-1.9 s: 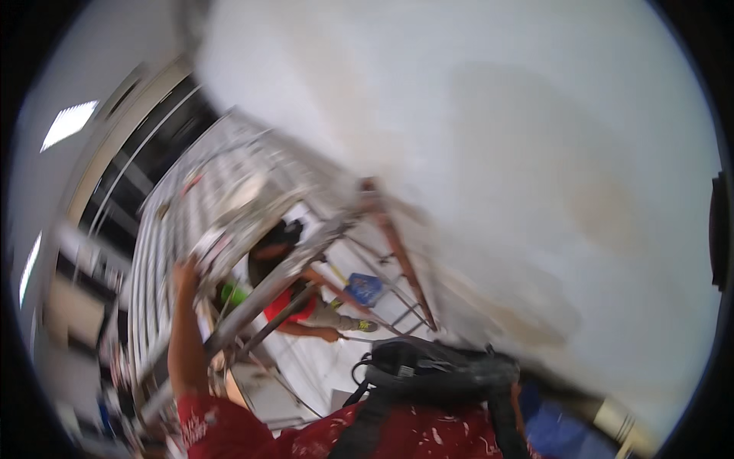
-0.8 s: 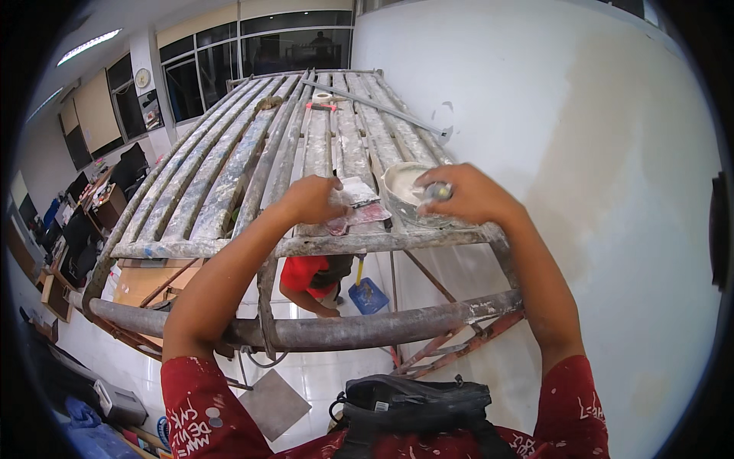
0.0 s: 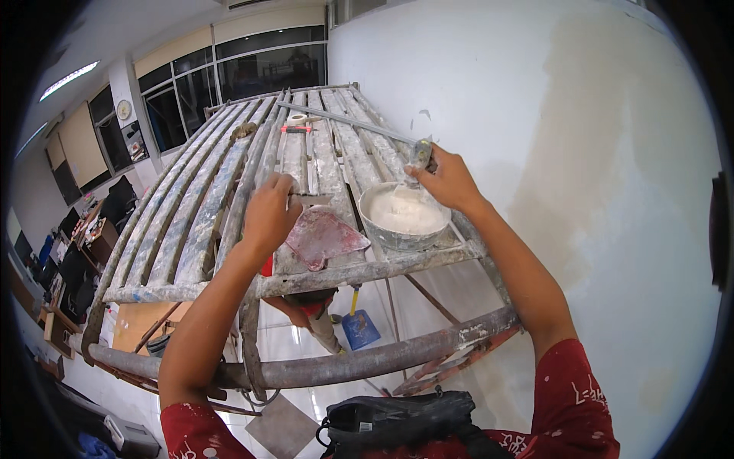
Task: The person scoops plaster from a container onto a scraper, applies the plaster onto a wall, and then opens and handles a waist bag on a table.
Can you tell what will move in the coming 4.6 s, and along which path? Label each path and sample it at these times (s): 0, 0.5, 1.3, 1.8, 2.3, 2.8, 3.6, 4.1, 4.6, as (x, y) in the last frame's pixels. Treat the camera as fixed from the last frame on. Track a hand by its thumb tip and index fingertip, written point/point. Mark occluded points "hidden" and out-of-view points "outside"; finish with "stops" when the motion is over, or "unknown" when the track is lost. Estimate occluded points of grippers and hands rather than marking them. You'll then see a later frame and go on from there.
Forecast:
red plastic scraper: (323, 236) (323, 236) (323, 236) (323, 236) (329, 238) (324, 236) (316, 217) (322, 199) (316, 156)
left hand: (293, 202)/(291, 185) (290, 213)/(290, 200) (292, 216)/(281, 205) (312, 244)/(270, 220) (315, 264)/(270, 235) (295, 221)/(278, 223) (290, 192)/(289, 186) (292, 185)/(290, 176) (295, 137)/(294, 117)
right hand: (409, 169)/(423, 158) (418, 172)/(428, 159) (409, 177)/(425, 157) (413, 162)/(433, 157) (419, 152)/(431, 148) (419, 158)/(432, 151) (427, 152)/(437, 150) (431, 157)/(439, 157) (419, 164)/(427, 161)

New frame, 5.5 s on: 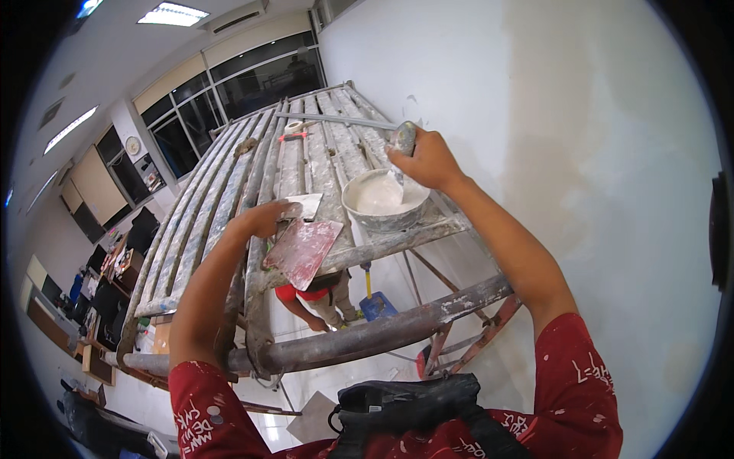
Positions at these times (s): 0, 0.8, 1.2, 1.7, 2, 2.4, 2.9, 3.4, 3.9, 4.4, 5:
putty knife with grey and yellow handle: (400, 158) (402, 157) (402, 150) (404, 149) (410, 144) (400, 147) (405, 151) (408, 150) (399, 157) (398, 159) (403, 150)
small plaster-covered metal scraper: (303, 207) (303, 156) (370, 170) (385, 170) (385, 163) (382, 163) (379, 161) (381, 154) (375, 165) stops
left hand: (270, 224)/(293, 202) (297, 161)/(295, 161) (366, 169)/(367, 161) (385, 156)/(387, 159) (384, 150)/(379, 154) (386, 157)/(374, 158) (376, 152)/(368, 151) (374, 151)/(365, 150) (366, 149)/(356, 148) (373, 153)/(361, 151) (372, 158)/(363, 153)
right hand: (390, 153)/(403, 141) (394, 158)/(405, 152) (391, 152)/(400, 145) (391, 148)/(401, 145) (394, 141)/(408, 143) (386, 151)/(397, 147) (388, 149)/(404, 154) (391, 147)/(404, 151) (382, 157)/(393, 158) (381, 161)/(393, 160) (386, 150)/(398, 148)

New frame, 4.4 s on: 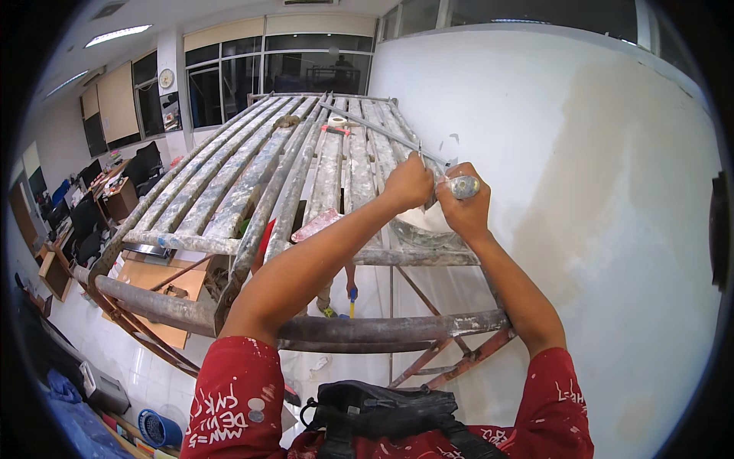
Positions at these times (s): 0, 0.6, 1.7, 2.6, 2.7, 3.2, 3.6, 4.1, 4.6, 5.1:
putty knife with grey and yellow handle: (454, 186) (460, 181) (464, 177) (454, 182) (447, 186) (455, 185) (448, 185) (470, 177) (450, 184) (452, 183)
small plaster-covered metal scraper: (428, 180) (426, 179) (412, 179) (429, 175) (421, 173) (427, 173) (420, 169) (429, 176) (419, 170) (416, 168)
left hand: (427, 174)/(414, 168) (425, 177)/(415, 170) (412, 177)/(404, 170) (432, 186)/(420, 173) (431, 186)/(417, 176) (430, 182)/(417, 171) (425, 182)/(411, 169) (427, 184)/(417, 172) (423, 183)/(411, 169) (420, 173)/(411, 159)
right hand: (440, 182)/(449, 185) (445, 175)/(455, 177) (458, 165)/(469, 174) (443, 175)/(455, 181) (442, 178)/(454, 183) (444, 181)/(457, 181) (437, 177)/(451, 180) (459, 169)/(470, 180) (438, 177)/(451, 179) (443, 177)/(457, 181)

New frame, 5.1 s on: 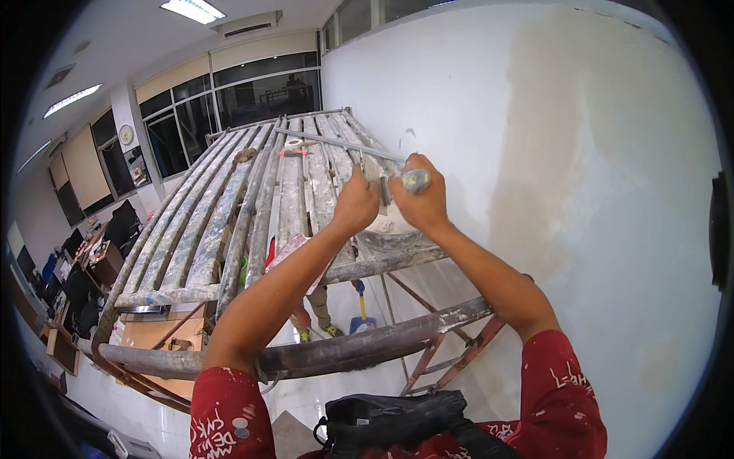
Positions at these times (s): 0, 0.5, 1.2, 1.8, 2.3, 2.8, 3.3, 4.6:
putty knife with grey and yellow handle: (407, 182) (420, 171) (421, 199) (406, 205) (402, 211) (432, 198) (403, 206) (439, 194)
small plaster-covered metal scraper: (372, 174) (366, 175) (371, 177) (383, 178) (377, 171) (376, 170) (390, 178) (386, 180)
left hand: (375, 179)/(365, 167) (363, 175)/(353, 167) (368, 175)/(366, 169) (383, 183)/(370, 169) (379, 179)/(368, 167) (376, 175)/(367, 160) (389, 191)/(377, 171) (376, 183)/(373, 169)
right hand: (397, 178)/(412, 178) (408, 165)/(422, 168) (445, 200)/(431, 187) (407, 224)/(406, 209) (403, 220)/(403, 204) (438, 196)/(428, 197) (413, 214)/(406, 216) (461, 210)/(448, 191)

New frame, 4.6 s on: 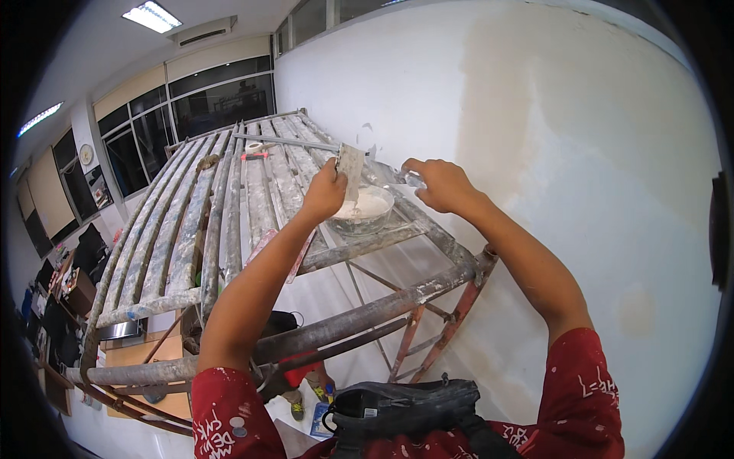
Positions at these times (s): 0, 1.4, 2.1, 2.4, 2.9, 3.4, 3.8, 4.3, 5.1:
putty knife with grey and yellow handle: (401, 178) (374, 179) (402, 166) (395, 172) (390, 171) (373, 173) (381, 175) (369, 168) (377, 178)
small plaster-covered metal scraper: (350, 170) (339, 165) (337, 164) (343, 172) (334, 179) (325, 172) (320, 171) (278, 176) (293, 192)
left hand: (341, 173)/(337, 161) (330, 169)/(325, 157) (318, 170)/(322, 160) (318, 173)/(330, 164) (323, 173)/(333, 167) (321, 161)/(328, 154) (309, 163)/(316, 155) (267, 180)/(269, 177) (290, 202)/(278, 193)
right hand: (423, 190)/(409, 174) (402, 198)/(387, 185) (431, 184)/(418, 170) (426, 184)/(411, 171) (420, 166)/(397, 169) (400, 170)/(384, 175) (408, 174)/(393, 174) (381, 172)/(375, 156) (373, 172)/(377, 172)

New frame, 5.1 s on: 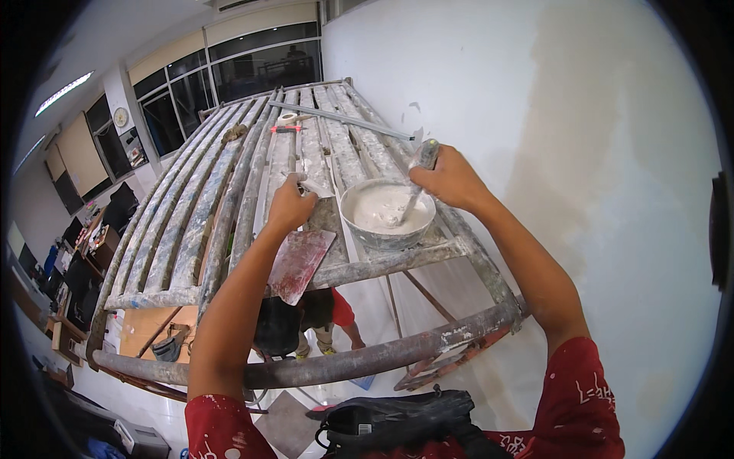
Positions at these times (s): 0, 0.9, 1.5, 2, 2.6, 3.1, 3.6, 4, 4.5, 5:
red plastic scraper: (298, 263) (298, 263) (298, 263) (298, 263) (298, 263) (295, 263) (277, 248) (286, 183) (319, 163) (309, 163)
small plaster-covered metal scraper: (315, 184) (313, 194) (321, 196) (321, 203) stops
left hand: (312, 193)/(301, 180) (302, 193)/(301, 191) (309, 201)/(303, 198) (298, 188)/(281, 173) (281, 168)/(268, 170) (301, 252)/(265, 247) (267, 232)/(250, 228) (249, 169)/(263, 169) (297, 165)/(302, 165) (286, 172)/(292, 161)
right hand: (413, 174)/(418, 172) (407, 167)/(414, 165) (405, 176)/(415, 174) (404, 175)/(413, 166) (401, 176)/(408, 161) (402, 176)/(409, 165) (408, 168)/(418, 155) (400, 170)/(410, 154) (397, 171)/(409, 154) (399, 164)/(407, 152)

